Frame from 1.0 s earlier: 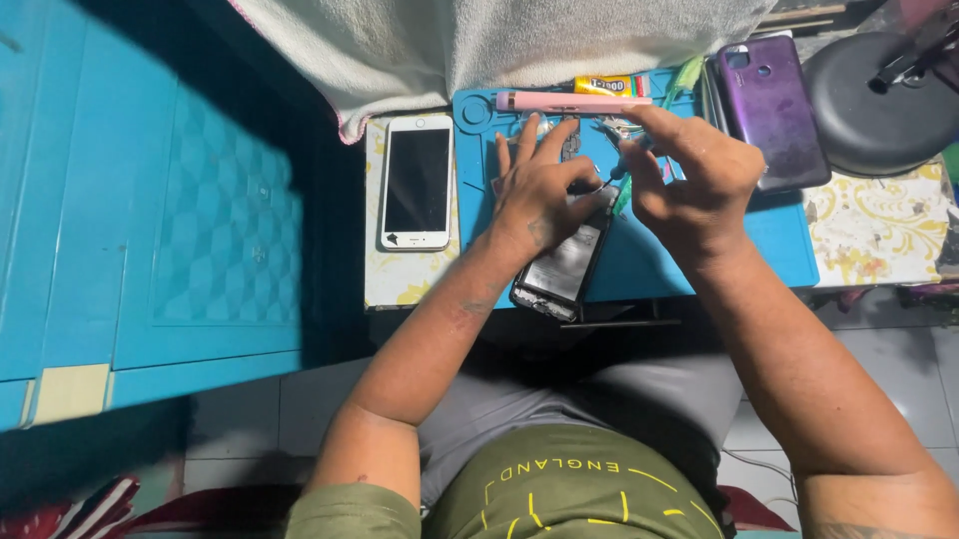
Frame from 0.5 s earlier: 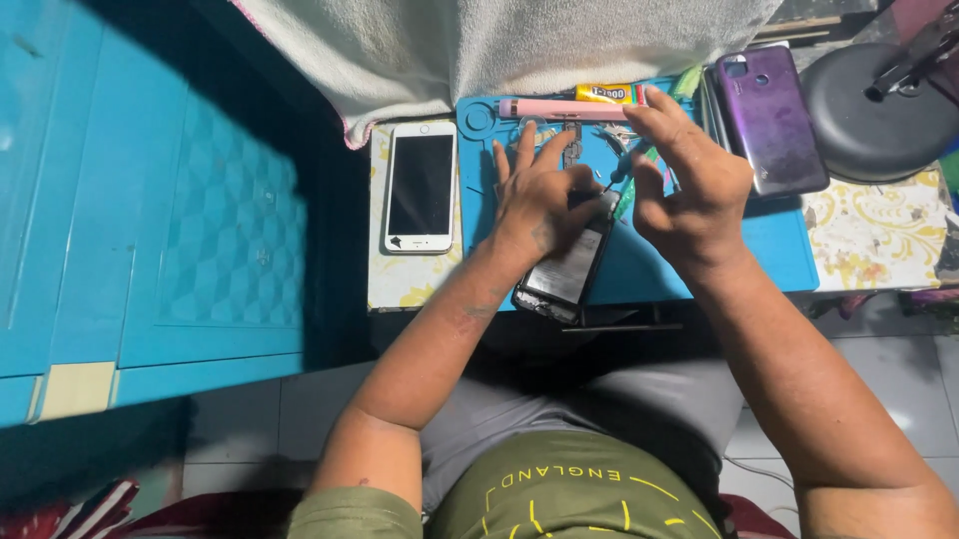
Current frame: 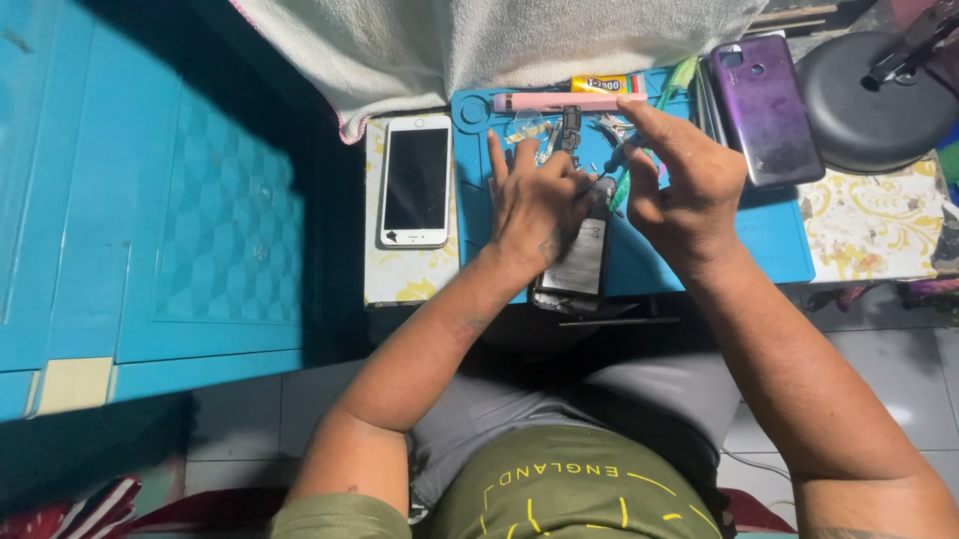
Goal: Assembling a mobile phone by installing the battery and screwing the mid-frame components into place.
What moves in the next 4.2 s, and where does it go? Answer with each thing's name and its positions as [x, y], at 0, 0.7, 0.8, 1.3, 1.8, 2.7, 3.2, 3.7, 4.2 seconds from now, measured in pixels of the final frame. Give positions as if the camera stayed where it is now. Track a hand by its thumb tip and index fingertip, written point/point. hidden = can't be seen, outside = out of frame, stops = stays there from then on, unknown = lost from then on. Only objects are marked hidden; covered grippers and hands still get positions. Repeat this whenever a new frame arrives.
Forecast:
left hand: [612, 191]/[586, 190] [599, 197]/[572, 185] [599, 198]/[578, 187] [607, 194]/[572, 203] [600, 200]/[580, 196] [604, 202]/[579, 194] [605, 200]/[590, 194] [596, 199]/[575, 194] [588, 201]/[573, 194]
right hand: [651, 145]/[627, 105] [637, 142]/[616, 114] [644, 149]/[614, 113] [637, 128]/[624, 95] [620, 119]/[601, 92] [633, 127]/[619, 96] [649, 119]/[633, 88] [621, 121]/[615, 98] [618, 132]/[600, 97]

